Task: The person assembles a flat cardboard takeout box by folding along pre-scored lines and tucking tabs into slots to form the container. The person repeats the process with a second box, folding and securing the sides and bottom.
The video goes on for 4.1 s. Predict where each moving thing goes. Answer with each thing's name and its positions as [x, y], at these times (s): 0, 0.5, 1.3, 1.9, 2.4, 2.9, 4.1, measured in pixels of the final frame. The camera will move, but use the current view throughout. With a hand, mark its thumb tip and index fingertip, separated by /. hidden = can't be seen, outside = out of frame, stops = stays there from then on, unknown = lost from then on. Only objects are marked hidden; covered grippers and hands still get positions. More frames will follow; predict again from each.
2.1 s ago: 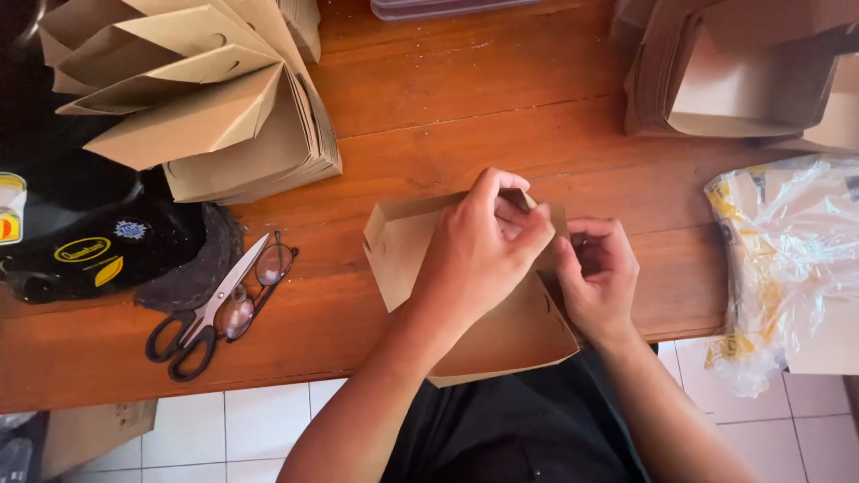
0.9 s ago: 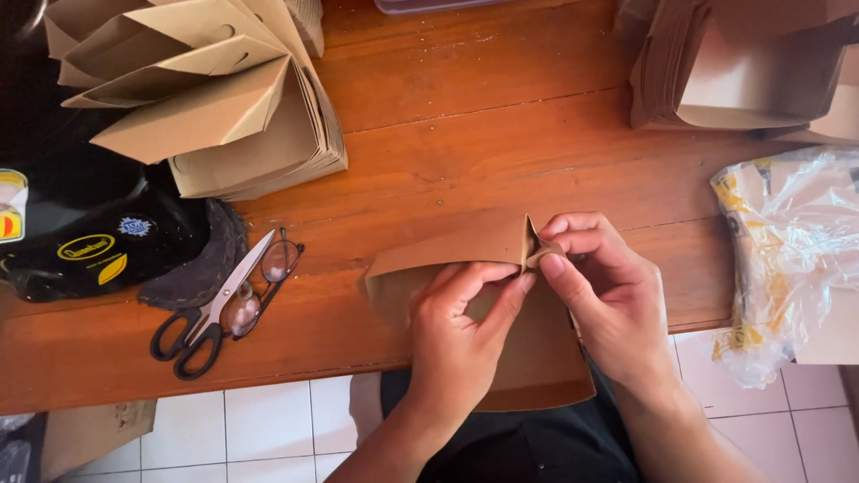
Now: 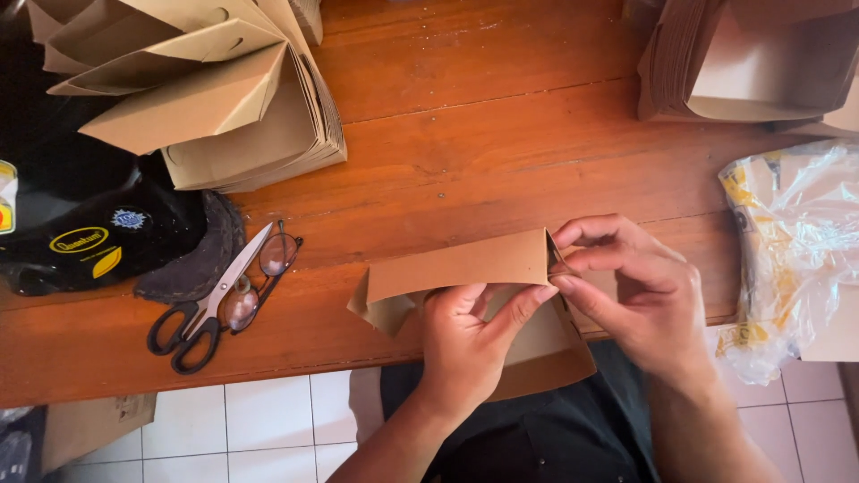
folded brown cardboard takeout box: [483, 298] [472, 286] [518, 286] [528, 283] [507, 268] [469, 279] [497, 290]
left hand: [547, 289]/[544, 273] [555, 286]/[542, 264] [553, 296]/[567, 278] [442, 282]/[423, 277] [438, 293]/[435, 278] [454, 329]/[450, 312] [449, 322]/[449, 315]
right hand: [557, 279]/[559, 270] [572, 280]/[563, 273] [597, 226]/[608, 231] [603, 212]/[613, 198] [508, 290]/[520, 282] [510, 309]/[517, 294] [509, 308]/[518, 288]

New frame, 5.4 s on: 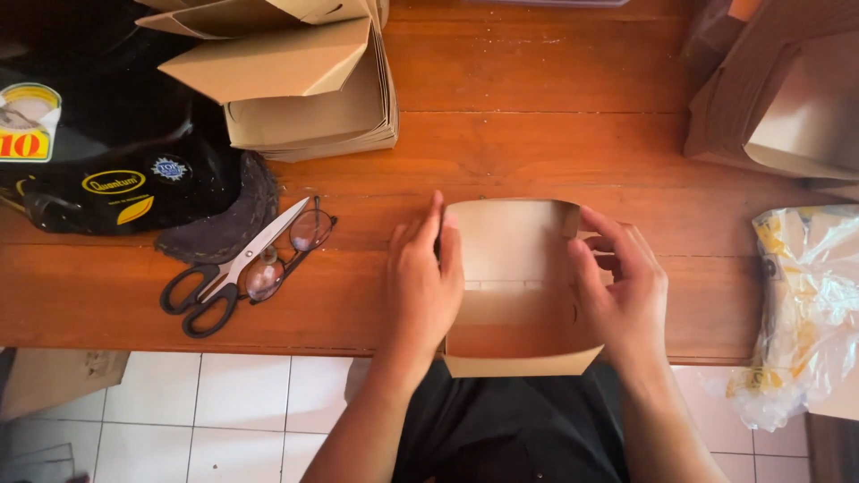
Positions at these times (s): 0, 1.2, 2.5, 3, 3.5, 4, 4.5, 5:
folded brown cardboard takeout box: [517, 288] [518, 281] [510, 279] [542, 312] [544, 256] [777, 287] outside outside
left hand: [448, 223]/[439, 192] [461, 256]/[457, 209] [476, 228]/[453, 197] [477, 292]/[487, 262] [497, 259]/[459, 237] [689, 318]/[673, 246] outside outside
right hand: [581, 246]/[588, 214] [559, 238]/[553, 208] [552, 251]/[564, 216] [596, 307]/[595, 287] [587, 278]/[606, 278] [772, 299]/[814, 311] outside outside

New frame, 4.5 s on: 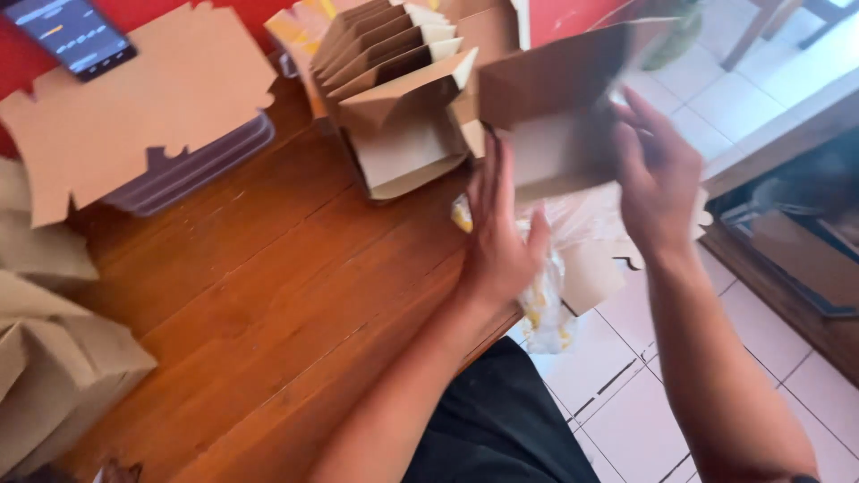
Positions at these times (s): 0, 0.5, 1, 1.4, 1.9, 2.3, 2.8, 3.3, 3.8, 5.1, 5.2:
folded brown cardboard takeout box: [561, 118] [534, 81] [528, 68] [520, 87] [520, 99] [539, 133] stops
flat die-cut cardboard box blank: [597, 248] [597, 248] [597, 248] [597, 248] [597, 248] [597, 248] [606, 213] [605, 212] [607, 215] [661, 240] [656, 237]
left hand: [536, 212]/[503, 145] [501, 153]/[497, 108] [531, 154]/[515, 119] [530, 161]/[520, 157] [538, 168]/[535, 139] [634, 310]/[622, 278] [610, 317]/[586, 267] [606, 322]/[591, 276] [609, 320]/[594, 277] [591, 319]/[618, 292] [590, 321]/[615, 295]
right hand: [622, 129]/[628, 91] [583, 95]/[572, 56] [574, 118]/[555, 81] [565, 131]/[543, 86] [549, 128]/[555, 88] [658, 236]/[658, 231] [674, 268]/[665, 252] [691, 268]/[685, 242] [672, 268]/[679, 242] [719, 265]/[736, 244] [707, 270]/[725, 228]

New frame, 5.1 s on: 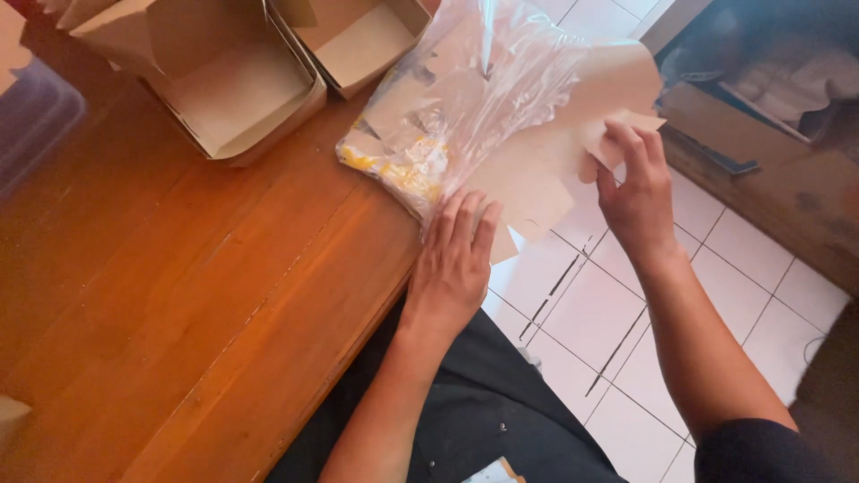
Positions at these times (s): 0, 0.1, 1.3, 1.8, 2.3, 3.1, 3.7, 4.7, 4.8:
flat die-cut cardboard box blank: [550, 141] [546, 140] [221, 324] [85, 436] [93, 428] [158, 390] [181, 379] [143, 406] [130, 415]
left hand: [480, 239]/[498, 204] [478, 241]/[496, 209] outside/[208, 453] outside [141, 480]/outside [140, 456]/[97, 443] [139, 400]/[119, 397] [151, 419]/[111, 396] [141, 427]/[117, 401]
right hand: [597, 154]/[607, 129] [589, 161]/[596, 114] [367, 357]/[359, 345] [228, 482]/[206, 454] [181, 460]/[166, 422] [200, 444]/[163, 420] [228, 452]/[192, 424] [260, 477]/[203, 438] [249, 470]/[212, 444]

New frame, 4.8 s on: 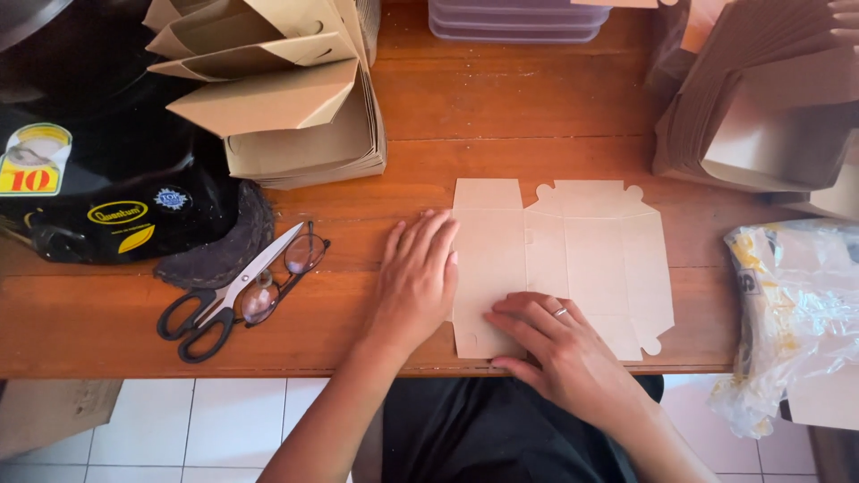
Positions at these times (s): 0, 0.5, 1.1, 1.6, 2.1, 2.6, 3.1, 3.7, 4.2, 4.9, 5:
left hand: [452, 255]/[457, 224] [460, 343]/[477, 325] [480, 305]/[470, 273] [515, 349]/[510, 306] [535, 356]/[499, 315] [543, 354]/[498, 314] [540, 349]/[500, 319] [510, 279]/[503, 239] [508, 283]/[505, 236] [520, 268]/[535, 219] [522, 270]/[538, 221]
right hand: [492, 362]/[488, 318] [521, 359]/[506, 335] [518, 314]/[526, 260] [513, 315]/[517, 255] [510, 244]/[516, 215] [483, 220]/[490, 181] [472, 252]/[481, 200] [529, 254]/[495, 227] [554, 238]/[566, 203] [536, 255]/[544, 229] [539, 258]/[544, 232]

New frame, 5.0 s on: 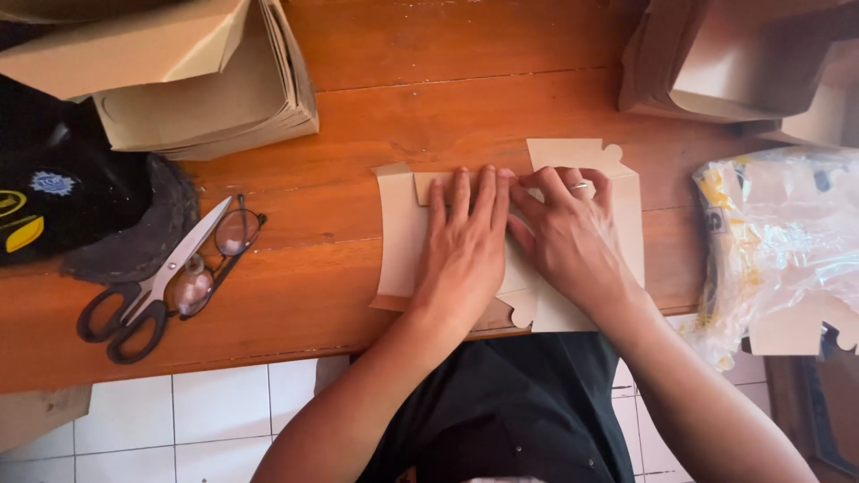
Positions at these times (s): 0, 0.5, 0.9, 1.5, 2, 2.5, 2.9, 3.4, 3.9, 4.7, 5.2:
flat die-cut cardboard box blank: [510, 239] [514, 257] [494, 260] [480, 258] [479, 262] [474, 259] stops
left hand: [488, 232]/[501, 177] [536, 284]/[548, 233] [500, 322]/[491, 328] [492, 301]/[478, 251] [465, 300]/[493, 270] [523, 326]/[524, 316] [520, 304]/[539, 282] [549, 326]/[542, 295] [534, 319]/[538, 330] [569, 354]/[560, 301] [556, 343]/[566, 321]
right hand: [505, 218]/[510, 188] [541, 342]/[542, 270] [515, 337]/[507, 270] [489, 300]/[508, 261] [533, 377]/[532, 287] [565, 322]/[551, 311] [548, 309]/[585, 232] [563, 356]/[594, 286] [606, 325]/[574, 306] [602, 317]/[635, 269] [604, 279]/[618, 244]

